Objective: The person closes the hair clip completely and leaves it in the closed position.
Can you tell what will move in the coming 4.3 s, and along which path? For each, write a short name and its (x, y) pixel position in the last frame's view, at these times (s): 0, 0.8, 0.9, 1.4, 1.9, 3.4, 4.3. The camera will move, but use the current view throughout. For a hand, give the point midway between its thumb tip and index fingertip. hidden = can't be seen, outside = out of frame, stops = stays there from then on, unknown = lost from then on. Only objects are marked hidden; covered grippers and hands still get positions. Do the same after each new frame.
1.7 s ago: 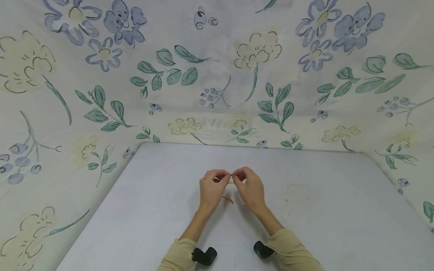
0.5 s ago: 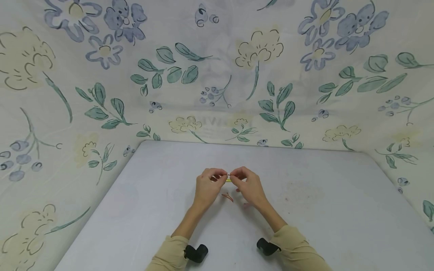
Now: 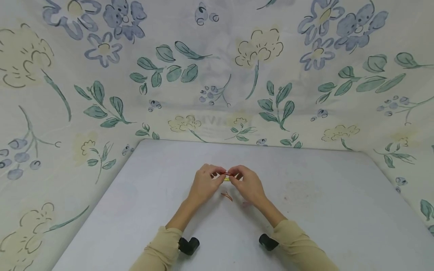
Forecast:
dark red hair clip: (227, 174) (227, 174) (227, 175) (226, 179) (225, 182) (229, 185) (229, 185)
left hand: (215, 173) (214, 174) (213, 175) (212, 180) (211, 184) (210, 182) (214, 191)
right hand: (218, 175) (220, 175) (220, 176) (219, 180) (219, 184) (222, 181) (220, 194)

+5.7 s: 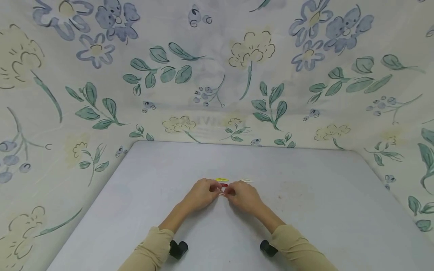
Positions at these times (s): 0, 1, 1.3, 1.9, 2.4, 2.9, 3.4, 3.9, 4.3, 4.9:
orange hair clip: (222, 193) (224, 183) (226, 182) (229, 181) (230, 181) (230, 184) (230, 187) (229, 187) stops
left hand: (209, 191) (210, 185) (211, 183) (214, 180) (217, 181) (216, 184) stops
right hand: (215, 195) (219, 185) (219, 183) (222, 180) (223, 180) (222, 183) stops

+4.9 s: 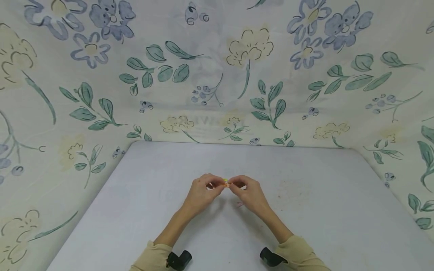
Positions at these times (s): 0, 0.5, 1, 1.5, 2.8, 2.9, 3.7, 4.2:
orange hair clip: (227, 184) (224, 182) (222, 187) (222, 189) (223, 193) stops
left hand: (214, 185) (211, 183) (208, 185) (207, 188) (207, 191) (207, 191) (208, 187) (218, 182)
right hand: (218, 184) (216, 182) (213, 185) (213, 188) (213, 191) (213, 191) (220, 186) (236, 183)

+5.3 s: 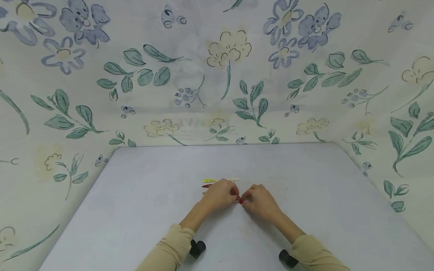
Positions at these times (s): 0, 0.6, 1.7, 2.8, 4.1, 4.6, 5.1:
dark red hair clip: (240, 199) (240, 197) (238, 192) (229, 186) (230, 170) stops
left hand: (226, 195) (226, 196) (224, 190) (215, 184) (216, 171) stops
right hand: (232, 201) (233, 200) (230, 194) (221, 185) (222, 171) stops

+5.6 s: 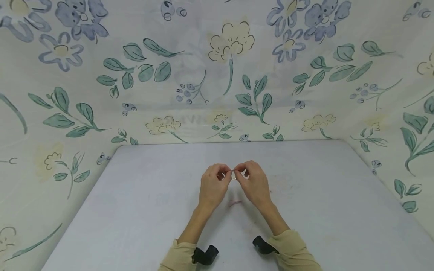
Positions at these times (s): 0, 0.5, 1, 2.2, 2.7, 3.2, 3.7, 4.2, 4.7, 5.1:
dark red hair clip: (233, 170) (232, 171) (233, 172) (236, 174) (237, 179) (236, 182) stops
left hand: (219, 172) (219, 172) (219, 173) (223, 175) (223, 180) (222, 182) (221, 182) (221, 181) (222, 182) (220, 189)
right hand: (225, 170) (225, 171) (224, 172) (226, 174) (227, 179) (229, 181) (229, 181) (229, 180) (231, 183) (231, 192)

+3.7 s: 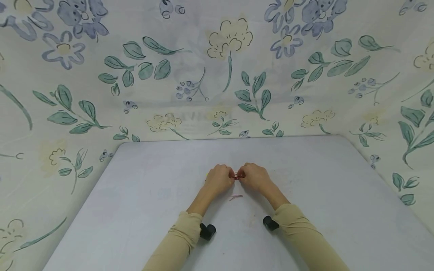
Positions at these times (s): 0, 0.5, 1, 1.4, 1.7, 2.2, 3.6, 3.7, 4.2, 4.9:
pink hair clip: (236, 196) (236, 196) (236, 196) (236, 196) (236, 196) (236, 197) (234, 192) (234, 190) (234, 179) (231, 171)
left hand: (222, 178) (221, 177) (222, 177) (220, 185) (220, 193) (219, 199) (219, 192) (219, 191) (218, 181) (217, 173)
right hand: (229, 177) (229, 176) (231, 179) (231, 187) (230, 193) (230, 198) (226, 193) (226, 191) (225, 180) (223, 172)

